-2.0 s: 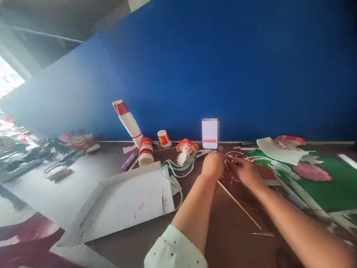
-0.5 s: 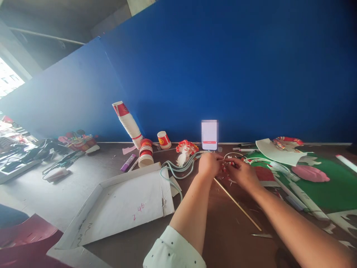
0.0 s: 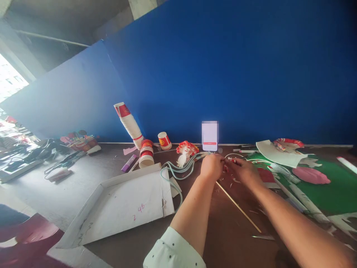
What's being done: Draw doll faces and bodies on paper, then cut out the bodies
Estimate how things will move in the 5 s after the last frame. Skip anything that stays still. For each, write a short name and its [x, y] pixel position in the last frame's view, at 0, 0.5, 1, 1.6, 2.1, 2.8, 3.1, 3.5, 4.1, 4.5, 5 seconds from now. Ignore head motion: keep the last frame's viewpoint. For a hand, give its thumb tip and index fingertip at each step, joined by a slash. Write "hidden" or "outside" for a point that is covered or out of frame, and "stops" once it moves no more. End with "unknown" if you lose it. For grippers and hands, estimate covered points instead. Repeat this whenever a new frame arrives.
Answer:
left hand: [223, 162]/[227, 166] [223, 160]/[228, 162] [224, 161]/[229, 160] [224, 160]/[226, 159] [223, 160]/[227, 163] [222, 165]/[223, 162] [221, 166]/[224, 163] [220, 164]/[221, 163] [220, 166]/[220, 163] [225, 162]/[227, 153] [224, 160]/[225, 159]
right hand: [225, 159]/[227, 168] [227, 159]/[226, 163] [227, 157]/[227, 166] [226, 159]/[225, 162] [225, 160]/[226, 162] [225, 166]/[224, 160] [226, 166]/[223, 160] [224, 165]/[224, 159] [225, 165]/[223, 163] [227, 163]/[226, 162] [225, 163]/[223, 162]

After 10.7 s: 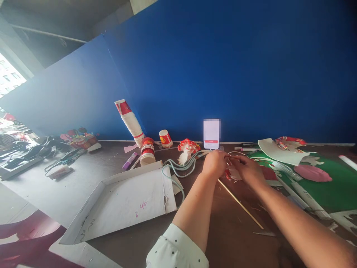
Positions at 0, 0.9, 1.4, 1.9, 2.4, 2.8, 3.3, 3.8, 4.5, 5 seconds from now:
red and white fringed paper cup flower: [231, 170] [231, 169] [229, 167] [229, 166] [227, 164] [225, 164] [235, 154] [231, 159] stops
left hand: [227, 157]/[231, 157] [228, 158]/[232, 156] [226, 157]/[227, 155] [223, 159]/[224, 156] [222, 159]/[222, 158] [221, 160]/[221, 158] [241, 156]/[230, 149] [233, 154]/[226, 153] [238, 157]/[231, 157] [236, 155]/[229, 157]
right hand: [230, 158]/[229, 160] [231, 157]/[229, 158] [229, 159]/[228, 154] [226, 162]/[225, 155] [225, 162]/[227, 154] [225, 163]/[224, 157] [235, 155]/[232, 149] [231, 155]/[235, 146] [235, 154]/[235, 155] [234, 154]/[233, 152]

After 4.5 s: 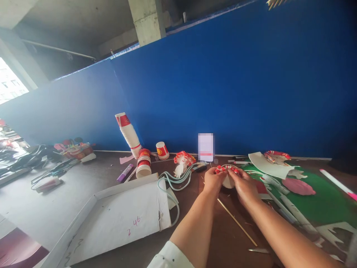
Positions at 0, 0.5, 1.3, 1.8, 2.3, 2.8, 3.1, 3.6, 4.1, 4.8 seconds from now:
red and white fringed paper cup flower: [228, 176] [226, 174] [222, 174] [219, 172] [219, 173] [219, 171] [228, 167] [225, 166] [223, 168] [219, 171]
left hand: [230, 170]/[224, 170] [229, 168]/[223, 170] [226, 168]/[222, 168] [221, 169]/[217, 167] [222, 168]/[217, 167] [220, 167]/[216, 166] [228, 170]/[221, 164] [225, 169]/[221, 167] [219, 167]/[216, 162] [219, 168]/[211, 159]
right hand: [228, 167]/[228, 167] [227, 167]/[226, 165] [228, 166]/[227, 167] [221, 168]/[223, 165] [224, 167]/[224, 164] [220, 171]/[221, 165] unknown

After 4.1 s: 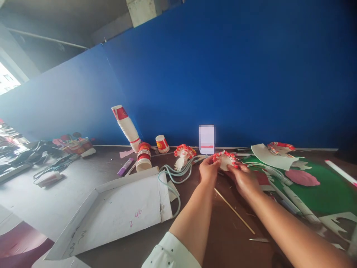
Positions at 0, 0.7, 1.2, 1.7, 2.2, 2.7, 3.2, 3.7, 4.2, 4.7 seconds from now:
red and white fringed paper cup flower: [225, 160] [221, 164] [220, 166] [219, 165] [219, 168] [219, 170] [216, 167] [224, 162] stops
left hand: [221, 159]/[218, 155] [221, 160]/[213, 152] [221, 161]/[216, 153] [223, 160]/[219, 158] [226, 162]/[221, 161] [224, 162]/[221, 163] [218, 161]/[217, 161] [221, 160]/[219, 160] [220, 161]/[217, 157] [220, 161]/[213, 152]
right hand: [226, 164]/[228, 160] [222, 166]/[222, 162] [219, 168]/[220, 165] [220, 165]/[219, 159] [223, 162]/[221, 158] [223, 163]/[221, 160] [219, 165]/[221, 159] [226, 164]/[228, 159] stops

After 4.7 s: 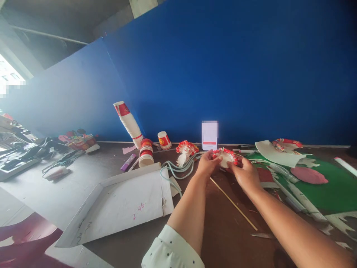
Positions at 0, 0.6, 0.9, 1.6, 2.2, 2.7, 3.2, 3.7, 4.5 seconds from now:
red and white fringed paper cup flower: [226, 158] [223, 159] [225, 158] [221, 155] [218, 160] [218, 160] [218, 161] [218, 161] [218, 164]
curved white paper sheet: [278, 155] [278, 155] [278, 155] [278, 155] [278, 155] [278, 155] [278, 155] [281, 154] [299, 161]
left hand: [223, 157]/[216, 148] [220, 159]/[218, 152] [220, 158]/[216, 149] [219, 161]/[218, 157] [210, 162]/[211, 156] [209, 162]/[209, 156] [208, 162]/[208, 156] [205, 160]/[206, 155] [219, 182]/[221, 176]
right hand: [228, 161]/[231, 158] [226, 162]/[229, 158] [226, 160]/[228, 156] [230, 156]/[235, 151] [227, 189]/[223, 187] [284, 211]/[294, 219] unknown

